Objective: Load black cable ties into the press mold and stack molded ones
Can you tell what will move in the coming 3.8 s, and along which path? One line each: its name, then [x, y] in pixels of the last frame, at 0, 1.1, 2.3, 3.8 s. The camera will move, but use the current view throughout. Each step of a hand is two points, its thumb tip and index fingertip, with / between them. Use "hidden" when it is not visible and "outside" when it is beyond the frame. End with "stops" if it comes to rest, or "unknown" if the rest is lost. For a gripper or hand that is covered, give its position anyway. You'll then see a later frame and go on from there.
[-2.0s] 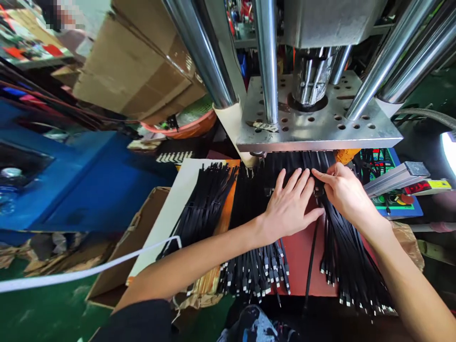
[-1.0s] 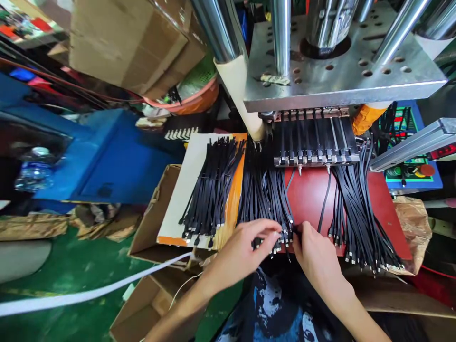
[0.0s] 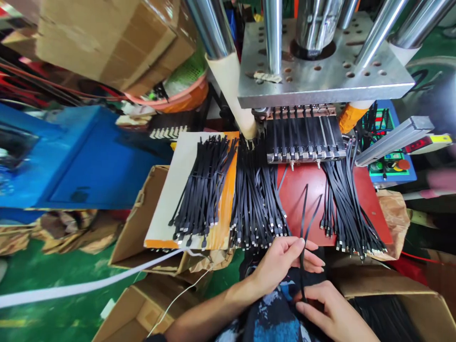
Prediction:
black flat cable: [302, 233] [328, 223] [331, 127] hidden
black flat cable: [308, 233] [330, 222] [334, 130] hidden
left hand: [307, 238]/[317, 253] [341, 220]/[325, 217] [321, 157]/[326, 149] [336, 146]/[330, 128]
right hand: [304, 312]/[300, 310] [316, 233]/[314, 243] [327, 136]/[334, 140] [333, 123]/[319, 114]

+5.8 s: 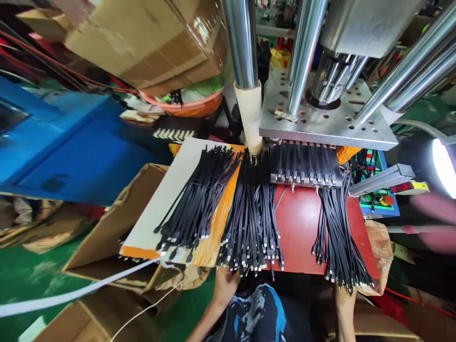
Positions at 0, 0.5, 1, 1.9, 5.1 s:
left hand: [245, 263]/[244, 272] [247, 264]/[245, 270] [233, 295]/[240, 287] [225, 242]/[230, 235] [226, 235]/[232, 230]
right hand: [327, 272]/[324, 263] [335, 268]/[333, 262] unknown

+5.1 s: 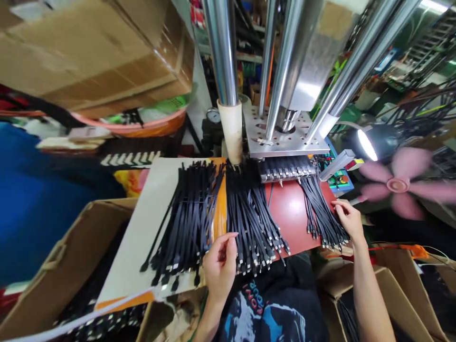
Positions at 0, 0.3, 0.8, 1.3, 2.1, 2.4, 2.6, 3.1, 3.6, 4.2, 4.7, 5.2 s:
bunch of molded black cables: [286, 168] [286, 168] [286, 168] [286, 168] [286, 168] [286, 168] [286, 168] [283, 166] [280, 164] [305, 163] [310, 232] [310, 254]
left hand: [233, 240]/[236, 236] [235, 237]/[235, 234] [234, 234]/[229, 233] [235, 231]/[230, 230] [236, 232]/[233, 230] [238, 231]/[235, 231] [237, 232]/[235, 231] [237, 232]/[238, 231] [237, 230]/[240, 229] [253, 229]/[244, 206] [323, 258]/[335, 259] [335, 288]/[334, 309]

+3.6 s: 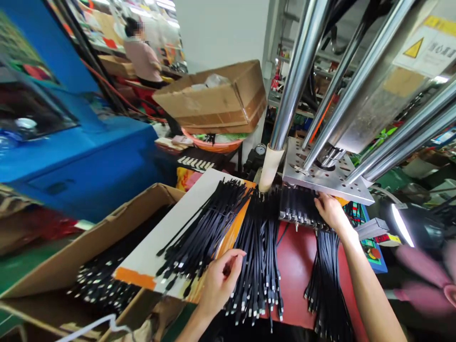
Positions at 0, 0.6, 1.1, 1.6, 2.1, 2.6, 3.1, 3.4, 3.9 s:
bunch of molded black cables: [303, 206] [327, 217] [314, 300] [306, 332] [238, 264] [210, 225] [210, 225] hidden hidden
black flat cable: hidden hidden hidden hidden hidden hidden [277, 273] [285, 268] [310, 269]
black flat cable: hidden hidden hidden hidden hidden hidden hidden [308, 259] [317, 273]
left hand: [242, 257]/[245, 257] [257, 263]/[258, 236] outside outside [205, 327]/[218, 317] [173, 299]/[179, 273] [279, 285]/[287, 289] [299, 290]/[297, 301] [312, 300]/[306, 309]
right hand: [315, 199]/[313, 193] [354, 236]/[350, 231] [338, 275]/[333, 279] outside [251, 251]/[250, 257] [269, 267]/[278, 264] [286, 331]/outside [313, 284]/[315, 299] outside

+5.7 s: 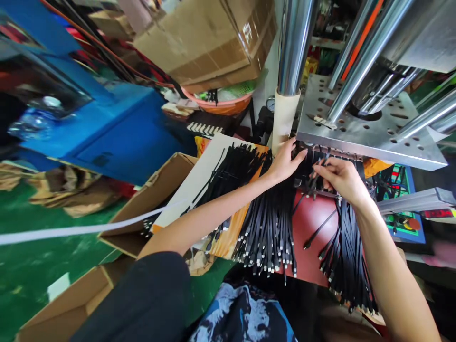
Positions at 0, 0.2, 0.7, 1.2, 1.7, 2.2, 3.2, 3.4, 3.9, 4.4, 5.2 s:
black flat cable: hidden hidden hidden hidden hidden [280, 224] [282, 232] [291, 257] [323, 244] [321, 255] [314, 167]
black flat cable: [322, 225] [322, 225] [322, 225] [322, 225] [322, 225] [318, 235] [290, 246] [296, 258] [331, 250] [333, 257] [328, 209]
left hand: [304, 154]/[304, 144] [297, 184]/[307, 173] [301, 195]/[311, 182] [312, 172]/[313, 157] [303, 173]/[297, 173] [281, 208]/[279, 214] [304, 270]/[312, 278] [304, 274]/[308, 287] [323, 272]/[321, 262] [353, 251]/[340, 255] [315, 160]/[314, 160]
right hand: [313, 169]/[315, 174] [305, 156]/[309, 163] [311, 157]/[312, 155] [320, 163]/[313, 151] [321, 181]/[321, 180] [314, 253]/[318, 268] [306, 304]/[314, 318] [301, 315]/[307, 324] [318, 258]/[318, 277] [324, 263]/[319, 258] [328, 204]/[336, 219]

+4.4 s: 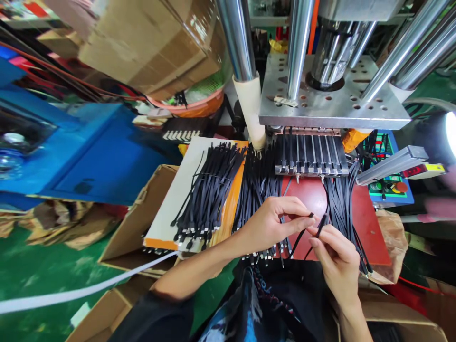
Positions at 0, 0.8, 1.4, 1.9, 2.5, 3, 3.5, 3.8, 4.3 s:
black flat cable: [301, 234] [293, 151] [300, 155] hidden hidden hidden [294, 152] stops
black flat cable: [318, 233] [307, 189] [307, 155] hidden hidden hidden [301, 152] stops
black flat cable: hidden hidden hidden hidden hidden hidden hidden [267, 211] [288, 221]
black flat cable: hidden hidden hidden hidden hidden hidden [332, 208] [336, 212] [301, 219]
left hand: [323, 223]/[318, 229] [293, 144]/[291, 145] [296, 181]/[304, 167] [306, 178]/[305, 154] [301, 135]/[298, 137] [297, 128]/[301, 128] [276, 186]/[271, 189] [266, 201]/[261, 207] [293, 227]/[289, 242]
right hand: [310, 241]/[305, 237] [304, 184]/[317, 198] [298, 137]/[299, 142] [315, 160]/[304, 150] [311, 128]/[305, 122] [319, 163]/[309, 151] [333, 215]/[338, 219] [340, 214]/[341, 221] [302, 247]/[308, 261]

